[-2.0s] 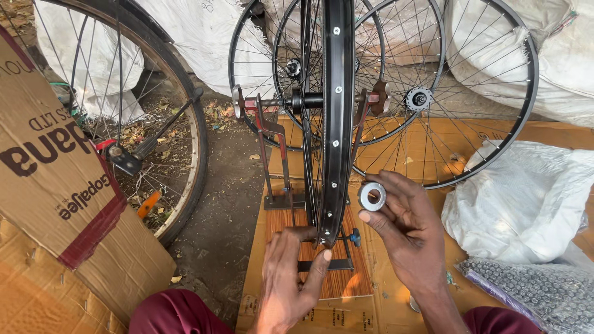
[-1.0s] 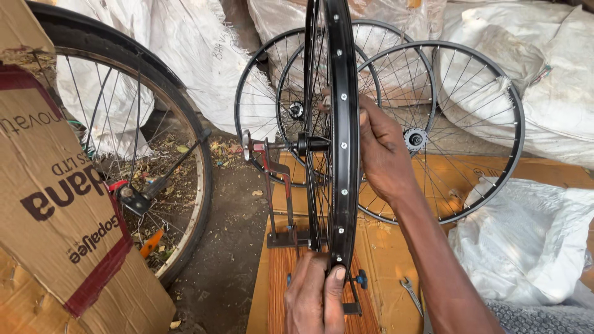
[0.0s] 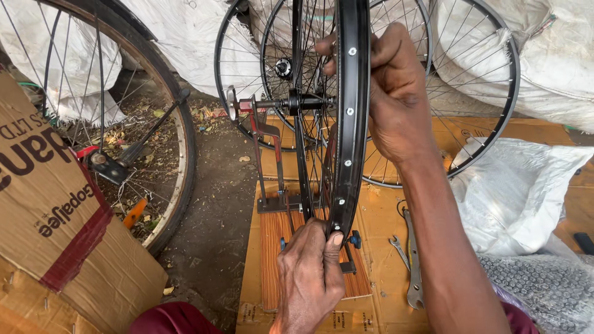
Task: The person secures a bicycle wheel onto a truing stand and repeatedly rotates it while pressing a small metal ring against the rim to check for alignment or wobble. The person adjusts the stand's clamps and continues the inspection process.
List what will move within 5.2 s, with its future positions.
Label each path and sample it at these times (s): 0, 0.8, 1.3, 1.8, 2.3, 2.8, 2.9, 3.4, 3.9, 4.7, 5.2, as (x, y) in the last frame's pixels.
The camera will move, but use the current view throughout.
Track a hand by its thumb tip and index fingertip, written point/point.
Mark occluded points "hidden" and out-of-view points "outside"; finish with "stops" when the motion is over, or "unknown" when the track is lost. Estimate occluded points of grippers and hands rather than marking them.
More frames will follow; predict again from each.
silver ring-shaped spoke wrench: hidden hidden hidden hidden (371, 94) (336, 99) (330, 100) hidden hidden (366, 122) hidden
left hand: (335, 232)/(332, 244) (335, 227)/(332, 212) (335, 229)/(333, 234) (335, 229)/(331, 239) (337, 221)/(326, 209) (335, 222)/(330, 205) (337, 222)/(332, 205) (337, 223)/(335, 206) (342, 218)/(314, 191) (333, 217)/(331, 228) (336, 214)/(330, 227)
right hand: (344, 65)/(369, 69) (345, 98)/(331, 80) (331, 98)/(352, 81) (343, 100)/(370, 105) (347, 115)/(374, 94) (359, 83)/(340, 80) (338, 98)/(347, 85) (342, 108)/(369, 106) (347, 117)/(354, 91) (354, 141)/(384, 97) (368, 110)/(336, 102)

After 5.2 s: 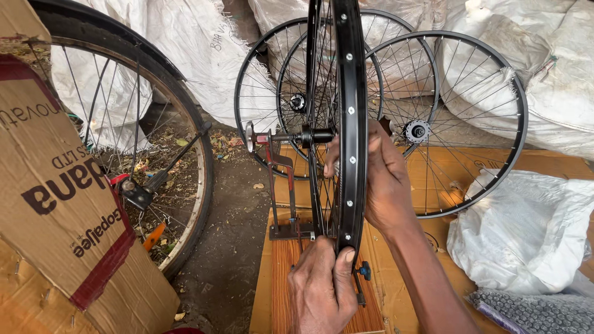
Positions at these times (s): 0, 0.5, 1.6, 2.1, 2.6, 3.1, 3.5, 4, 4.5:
left hand: (344, 246)/(339, 260) (347, 241)/(341, 255) (345, 239)/(340, 224) (347, 232)/(346, 223) (347, 237)/(347, 228) (350, 238)/(348, 232) (350, 238)/(348, 231) (349, 221)/(349, 214) (351, 217)/(350, 214)
right hand: (372, 150)/(344, 141) (329, 144)/(372, 158) (354, 150)/(339, 131) (351, 147)/(368, 139) (346, 146)/(352, 121) (342, 159)/(335, 127) (334, 157)/(352, 129) (353, 106)/(336, 112) (352, 111)/(344, 110)

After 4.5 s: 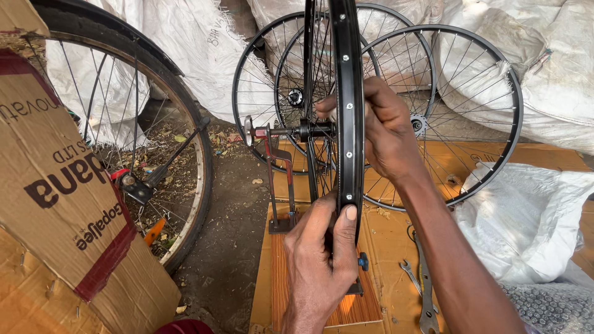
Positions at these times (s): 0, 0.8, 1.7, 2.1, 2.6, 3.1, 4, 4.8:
left hand: (349, 207)/(348, 204) (346, 224)/(342, 207) (348, 227)/(346, 218) (352, 216)/(330, 191) (348, 215)/(345, 205) (350, 214)/(346, 214) (343, 224)/(335, 204) (348, 234)/(348, 223)
right hand: (349, 103)/(342, 102) (354, 124)/(333, 122) (346, 157)/(374, 152) (361, 152)/(372, 122) (357, 124)/(341, 117) (327, 126)/(366, 144) (349, 151)/(341, 128) (343, 156)/(373, 151)

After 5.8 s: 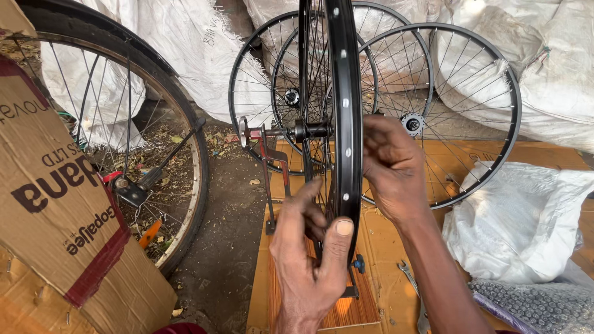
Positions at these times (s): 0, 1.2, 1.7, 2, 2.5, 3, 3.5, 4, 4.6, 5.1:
black spoked bicycle wheel: (344, 130) (347, 131) (347, 130) (349, 129) (346, 131) (346, 131) (351, 166) (342, 160) (347, 177) (356, 157)
silver ring-shaped spoke wrench: hidden hidden (367, 144) hidden hidden hidden (385, 231) (376, 307) (368, 317) (366, 317)
left hand: (343, 218)/(322, 187) (346, 231)/(345, 218) (343, 229)/(318, 201) (342, 235)/(339, 215) (343, 235)/(337, 217) (344, 233)/(340, 221) (345, 118)/(344, 87) (272, 234)/(302, 236) (348, 197)/(321, 167) (296, 221)/(329, 248)
right hand: (348, 148)/(356, 116) (344, 149)/(371, 145) (354, 153)/(361, 124) (358, 135)/(332, 136) (324, 150)/(368, 158) (327, 168)/(358, 169) (375, 243)/(386, 241) (370, 320)/(378, 315) (361, 329)/(368, 323) (360, 330)/(367, 324)

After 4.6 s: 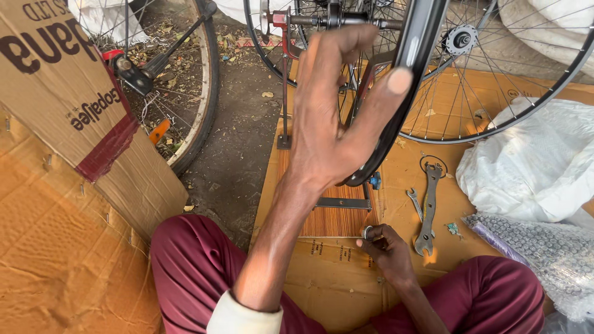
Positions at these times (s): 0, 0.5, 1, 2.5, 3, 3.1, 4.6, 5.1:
black spoked bicycle wheel: (401, 56) (399, 55) (395, 60) (394, 53) (361, 62) (354, 61) (410, 1) outside
left hand: (398, 80)/(369, 42) (318, 124)/(347, 161) (373, 139)/(351, 137) (379, 131)/(366, 131) (327, 202)/(331, 168) (329, 199)/(329, 170) (378, 112)/(375, 74) (377, 115)/(377, 78)
right hand: (360, 242)/(367, 238) (359, 243)/(366, 238) (358, 243)/(366, 239) (357, 244)/(364, 240) (351, 245)/(360, 240) (351, 245)/(360, 240) outside outside

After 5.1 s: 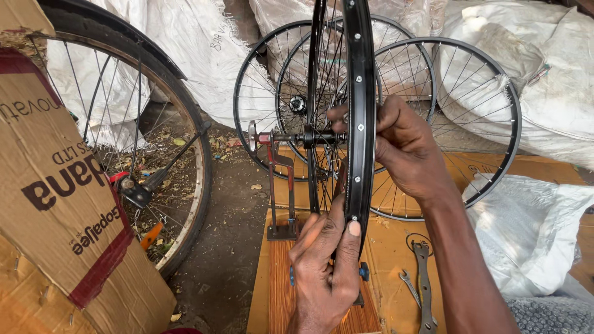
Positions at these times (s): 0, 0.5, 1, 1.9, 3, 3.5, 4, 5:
left hand: (349, 224)/(344, 193) (347, 214)/(330, 178) (345, 232)/(338, 198) (345, 234)/(338, 198) (349, 230)/(345, 213) (350, 228)/(348, 217) (349, 235)/(336, 201) (352, 234)/(337, 204)
right hand: (353, 135)/(378, 133) (357, 150)/(366, 121) (345, 146)/(353, 131) (325, 166)/(358, 171) (326, 129)/(369, 150) (337, 163)/(373, 161) (356, 155)/(357, 142) (329, 167)/(361, 159)

